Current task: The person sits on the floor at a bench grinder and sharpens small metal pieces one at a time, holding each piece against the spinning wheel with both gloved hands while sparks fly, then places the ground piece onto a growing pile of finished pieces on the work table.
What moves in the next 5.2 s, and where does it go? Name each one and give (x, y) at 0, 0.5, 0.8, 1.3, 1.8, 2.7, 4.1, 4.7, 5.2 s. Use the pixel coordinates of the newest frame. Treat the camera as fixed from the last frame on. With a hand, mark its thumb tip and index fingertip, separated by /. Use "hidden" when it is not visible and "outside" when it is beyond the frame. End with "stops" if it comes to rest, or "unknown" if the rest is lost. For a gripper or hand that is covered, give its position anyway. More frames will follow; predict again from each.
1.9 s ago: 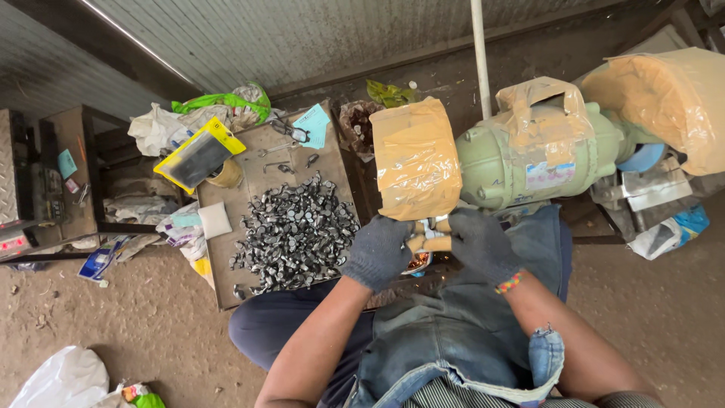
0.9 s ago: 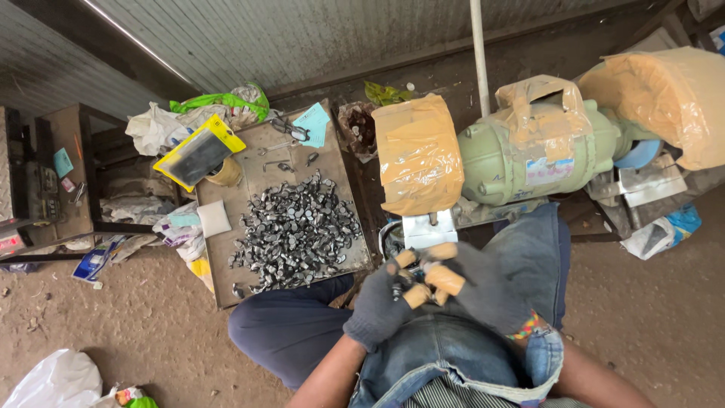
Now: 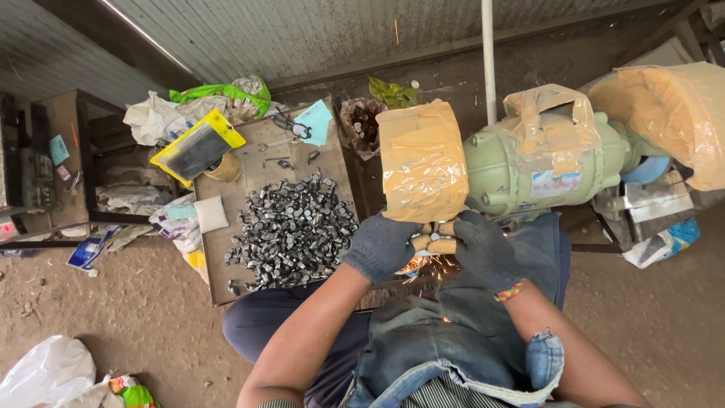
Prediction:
handful of small metal pieces: hidden hidden (392, 304) (420, 313) hidden hidden hidden hidden hidden
small metal piece: (434, 233) (430, 282) hidden hidden hidden hidden hidden hidden hidden
small metal piece: hidden hidden (387, 275) (406, 275) (433, 244) (434, 231) hidden hidden hidden
left hand: (422, 242)/(420, 229) (416, 290)/(409, 275) (380, 278)/(387, 269) (408, 275)/(419, 272) (426, 256)/(415, 240) (426, 241)/(422, 229) (409, 273)/(409, 262) (429, 241)/(424, 230) (428, 251)/(416, 244)
right hand: (432, 247)/(435, 227) (434, 294)/(440, 276) (409, 311)/(411, 279) (422, 296)/(411, 283) (436, 261)/(450, 245) (441, 235)/(437, 220) (455, 280)/(443, 267) (441, 252)/(447, 235) (443, 253)/(441, 234)

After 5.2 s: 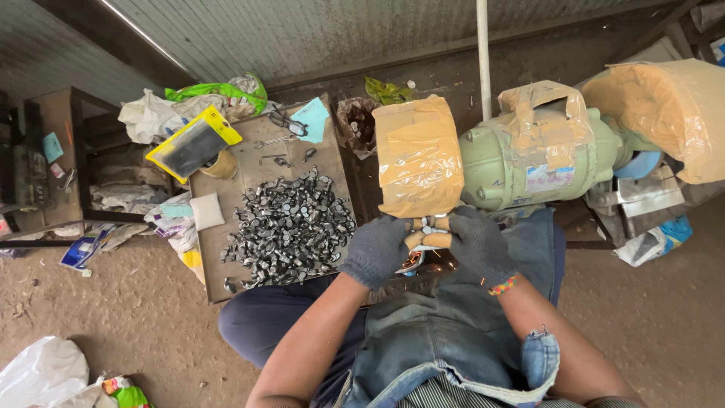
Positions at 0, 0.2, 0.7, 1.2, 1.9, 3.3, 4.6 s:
handful of small metal pieces: hidden hidden (397, 317) hidden hidden (412, 303) hidden
small metal piece: (427, 228) (427, 274) hidden hidden hidden hidden hidden
small metal piece: hidden hidden (385, 276) (433, 241) (433, 229) hidden hidden
small metal piece: hidden hidden hidden hidden hidden (399, 288) (434, 228)
left hand: (418, 239)/(407, 232) (417, 284)/(412, 271) (375, 269)/(409, 267) (419, 261)/(405, 239) (420, 237)/(421, 228) (398, 290)/(406, 266) (415, 235)/(420, 220)
right hand: (432, 239)/(430, 221) (430, 287)/(432, 270) (405, 315)/(384, 286) (441, 250)/(445, 240) (441, 235)/(440, 221) (412, 321)/(403, 284) (437, 238)/(439, 221)

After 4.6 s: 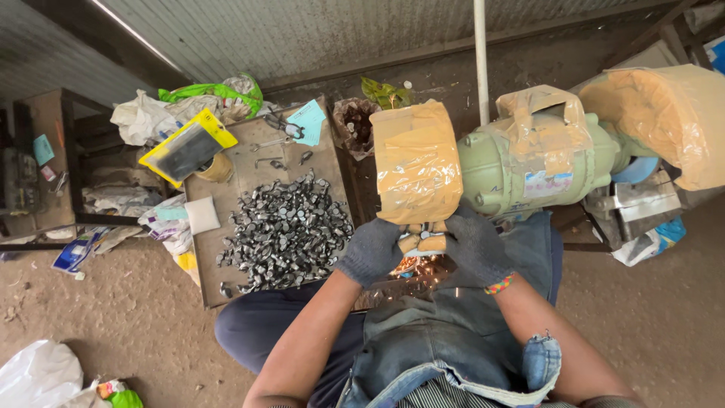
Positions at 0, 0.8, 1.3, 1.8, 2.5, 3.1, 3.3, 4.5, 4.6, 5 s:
small metal piece: hidden (404, 275) (437, 254) (432, 233) hidden hidden hidden hidden hidden hidden
small metal piece: hidden hidden hidden hidden hidden (417, 273) (434, 242) hidden hidden hidden
left hand: (407, 240)/(412, 226) (427, 359)/(404, 269) (422, 263)/(415, 242) (417, 239)/(420, 227) (342, 262)/(332, 245) (407, 283)/(406, 270) (417, 247)/(406, 231) (333, 263)/(331, 250) (330, 259)/(334, 246) (415, 255)/(410, 240)
right hand: (428, 244)/(430, 226) (412, 286)/(393, 280) (437, 266)/(442, 244) (444, 239)/(436, 225) (418, 287)/(425, 274) (428, 282)/(421, 284) (429, 254)/(440, 238) (416, 292)/(424, 279) (416, 294)/(423, 280) (433, 269)/(436, 253)

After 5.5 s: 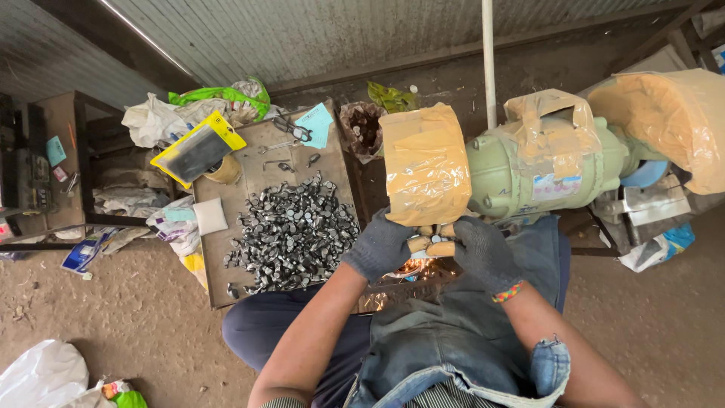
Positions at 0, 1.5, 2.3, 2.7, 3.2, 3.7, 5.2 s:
small metal piece: hidden (413, 294) (438, 233) hidden hidden hidden hidden
left hand: (413, 240)/(418, 230) (402, 301)/(407, 267) (422, 237)/(424, 223) (406, 300)/(396, 276) (349, 269)/(345, 250) (429, 245)/(418, 225) (335, 255)/(330, 244)
right hand: (436, 247)/(440, 231) (417, 311)/(409, 283) (444, 237)/(442, 219) (435, 288)/(442, 275) (429, 299)/(432, 281) (447, 254)/(455, 239) (429, 293)/(435, 281)

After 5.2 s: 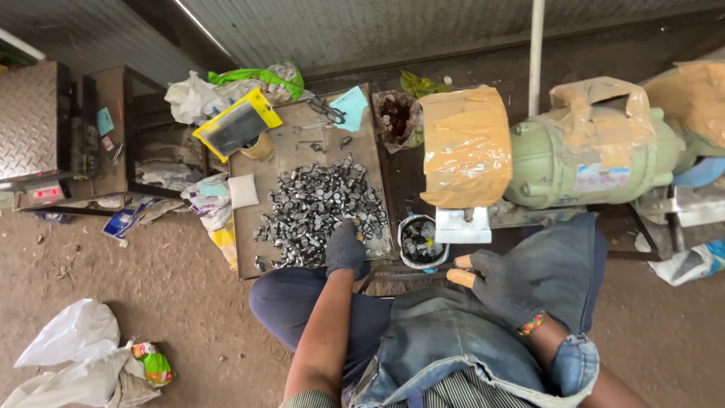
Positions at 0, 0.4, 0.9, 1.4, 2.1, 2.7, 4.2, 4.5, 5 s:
small metal piece: hidden (451, 264) (474, 218) (469, 224) hidden hidden hidden hidden hidden
small metal piece: hidden hidden hidden hidden hidden hidden hidden (412, 256) (478, 217)
left hand: (358, 237)/(354, 226) (437, 267)/(439, 257) (464, 218)/(466, 201) (459, 235)/(460, 222) (381, 251)/(382, 234) (456, 228)/(455, 209) (374, 260)/(371, 240) (421, 274)/(415, 244) (471, 220)/(468, 199)
right hand: (453, 278)/(459, 267) (461, 275)/(449, 271) (470, 232)/(480, 218) (471, 242)/(475, 224) (455, 273)/(464, 259) (479, 241)/(491, 219) (465, 277)/(471, 265) (463, 287)/(458, 259) (480, 232)/(487, 217)

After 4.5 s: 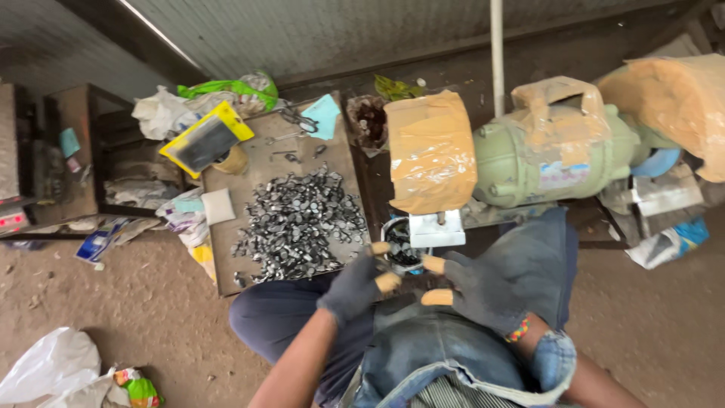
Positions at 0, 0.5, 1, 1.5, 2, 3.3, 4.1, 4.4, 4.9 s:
small metal piece: (385, 264) (446, 222) (437, 220) hidden hidden hidden hidden hidden hidden
left hand: (395, 282)/(387, 252) (438, 226)/(434, 206) (424, 226)/(428, 213) (370, 266)/(373, 251) (397, 263)/(391, 247) (371, 266)/(369, 260) (426, 242)/(414, 226) (425, 226)/(434, 214) (419, 269)/(425, 248)
right hand: (435, 293)/(429, 265) (448, 237)/(454, 221) (443, 226)/(444, 211) (433, 287)/(439, 273) (425, 289)/(429, 264) (440, 282)/(441, 272) (440, 252)/(455, 240) (441, 239)/(444, 219) (445, 263)/(448, 250)

